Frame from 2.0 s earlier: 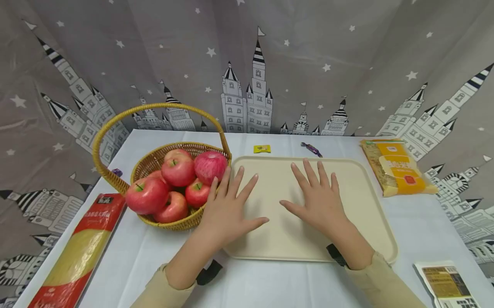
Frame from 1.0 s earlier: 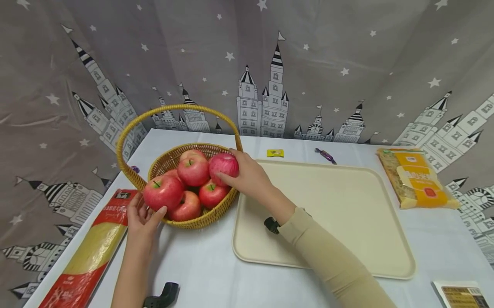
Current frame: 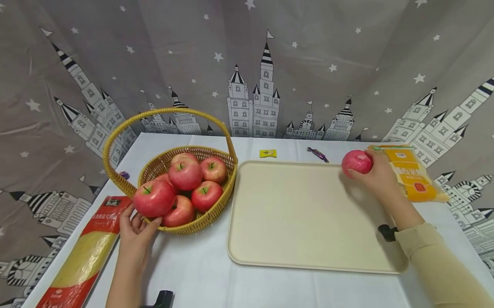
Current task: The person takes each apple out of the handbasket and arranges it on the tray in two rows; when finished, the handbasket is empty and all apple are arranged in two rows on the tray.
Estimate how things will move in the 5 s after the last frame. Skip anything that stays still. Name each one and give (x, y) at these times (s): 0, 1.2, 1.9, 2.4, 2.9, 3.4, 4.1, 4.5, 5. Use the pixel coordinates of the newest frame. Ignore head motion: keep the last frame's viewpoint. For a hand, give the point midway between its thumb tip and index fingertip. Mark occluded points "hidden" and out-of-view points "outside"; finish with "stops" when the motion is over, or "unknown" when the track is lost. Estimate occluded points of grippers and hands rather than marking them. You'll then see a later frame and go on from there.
mottled pink-red apple: (357, 163) (367, 173) stops
red apple: (185, 175) (185, 175) (182, 172) (195, 171) (304, 163) (325, 170) stops
right hand: (345, 160) (287, 155) (171, 167) (185, 169) (290, 162) (314, 166) (270, 159) (187, 184) (145, 195)

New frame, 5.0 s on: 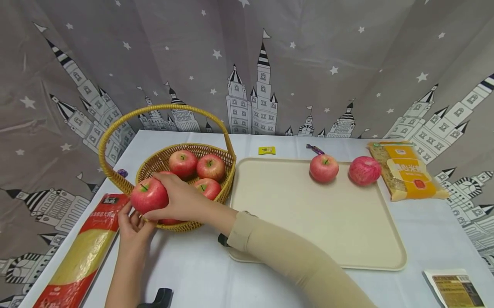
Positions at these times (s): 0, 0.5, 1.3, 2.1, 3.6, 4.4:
red apple: (150, 196) (183, 183) (285, 166) stops
red apple: (208, 188) (208, 188) (208, 188) (208, 188) (247, 164) (252, 170)
red apple: (171, 221) (171, 221) (171, 221) (171, 221) (171, 221) (172, 208)
right hand: (142, 192) (175, 180) (275, 164) (197, 179) (234, 160) (176, 191)

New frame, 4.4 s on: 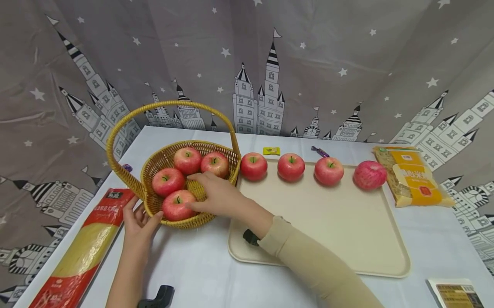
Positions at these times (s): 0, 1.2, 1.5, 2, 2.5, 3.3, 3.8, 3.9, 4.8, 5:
red apple: (178, 206) (377, 205) (389, 216) (391, 218) (395, 220) stops
red-yellow apple: (215, 165) (215, 165) (215, 165) (215, 165) (215, 165) (214, 183) (335, 201) (342, 209) (359, 221) (359, 221)
left hand: (143, 200) (141, 211) stops
right hand: (181, 189) (358, 197) (374, 209) (343, 185) (215, 175) (201, 179) (310, 196) (319, 202) (277, 182) (239, 177)

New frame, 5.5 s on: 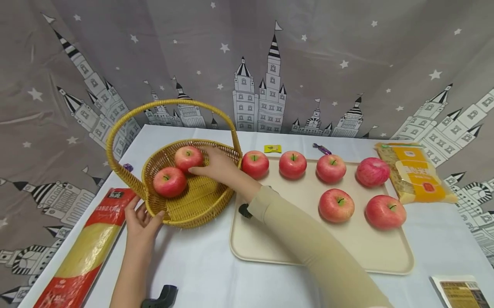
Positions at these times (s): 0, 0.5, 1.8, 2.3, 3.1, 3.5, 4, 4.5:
pale red apple: (188, 159) (187, 158) (291, 198) stops
red apple: (170, 182) (170, 182) (170, 182) (170, 182) (170, 182) (170, 182) (165, 182) (183, 179)
right hand: (186, 157) (181, 157) (282, 197) (281, 195) (198, 171) (163, 174) (155, 181) (172, 178)

